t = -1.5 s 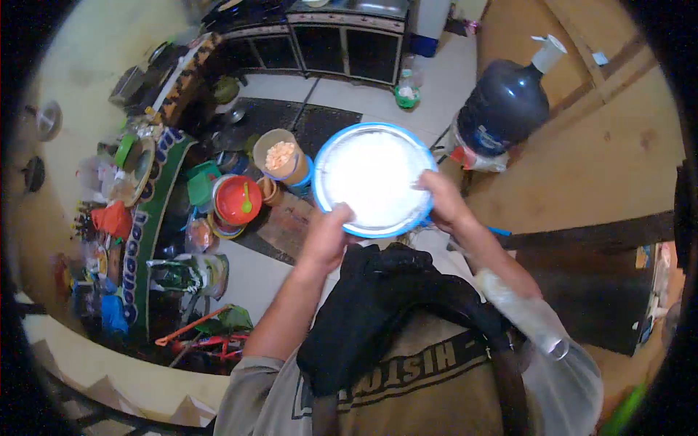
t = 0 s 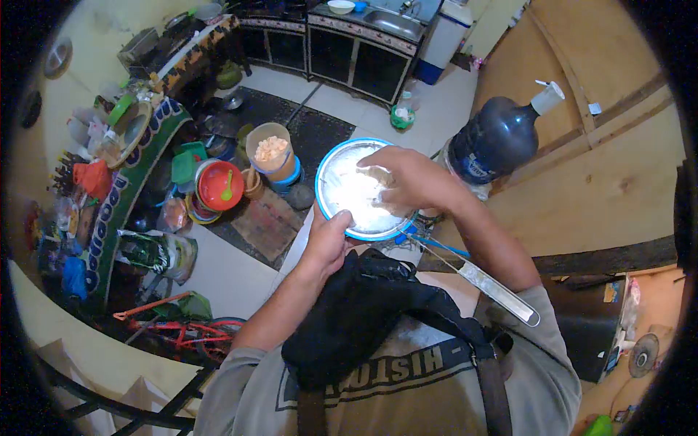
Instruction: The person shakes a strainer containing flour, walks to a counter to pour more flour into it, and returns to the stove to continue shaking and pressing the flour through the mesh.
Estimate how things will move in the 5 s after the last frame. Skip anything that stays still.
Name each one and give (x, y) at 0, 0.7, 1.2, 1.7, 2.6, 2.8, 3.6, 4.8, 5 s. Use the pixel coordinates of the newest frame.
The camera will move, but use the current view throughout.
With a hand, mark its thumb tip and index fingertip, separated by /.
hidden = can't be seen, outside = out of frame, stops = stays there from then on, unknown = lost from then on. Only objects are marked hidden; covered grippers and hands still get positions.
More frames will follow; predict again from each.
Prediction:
metal flour strainer with blue bowl: (365, 190) (350, 186) (357, 182) (365, 184) (364, 193) (348, 191) (359, 192) (348, 185) (345, 185)
left hand: (351, 217)/(340, 188) (328, 212)/(337, 191) (331, 203)/(338, 185) (336, 204)/(341, 186) (327, 207)/(334, 196) (323, 206)/(333, 197) (319, 205)/(327, 193) (319, 197)/(332, 187) (323, 196)/(334, 185)
right hand: (384, 193)/(368, 169) (391, 179)/(379, 162) (398, 178)/(381, 170) (408, 185)/(391, 177) (398, 194)/(385, 189) (390, 192)/(376, 186) (391, 193)/(377, 184) (388, 188)/(374, 191) (393, 192)/(380, 186)

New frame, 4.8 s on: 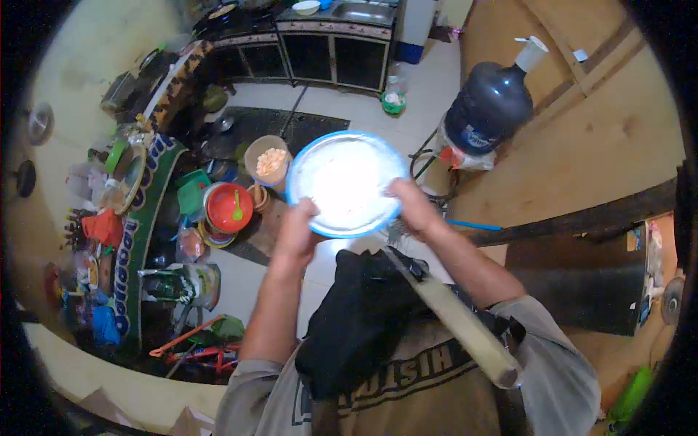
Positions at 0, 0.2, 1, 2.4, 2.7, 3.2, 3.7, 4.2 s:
metal flour strainer with blue bowl: (348, 184) (345, 184) (349, 175) (365, 181) (358, 185) (355, 190) (355, 188) (352, 185)
left hand: (321, 202)/(333, 189) (325, 200)/(335, 186) (327, 193)/(337, 183) (338, 204)/(344, 185) (342, 210)/(347, 193) (338, 212)/(339, 191) stops
right hand: (387, 179)/(375, 185) (393, 182)/(380, 178) (390, 170)/(379, 171) (404, 177)/(396, 157) (377, 192)/(368, 133) (372, 199)/(353, 172) (366, 197)/(347, 181) (373, 181)/(356, 168)

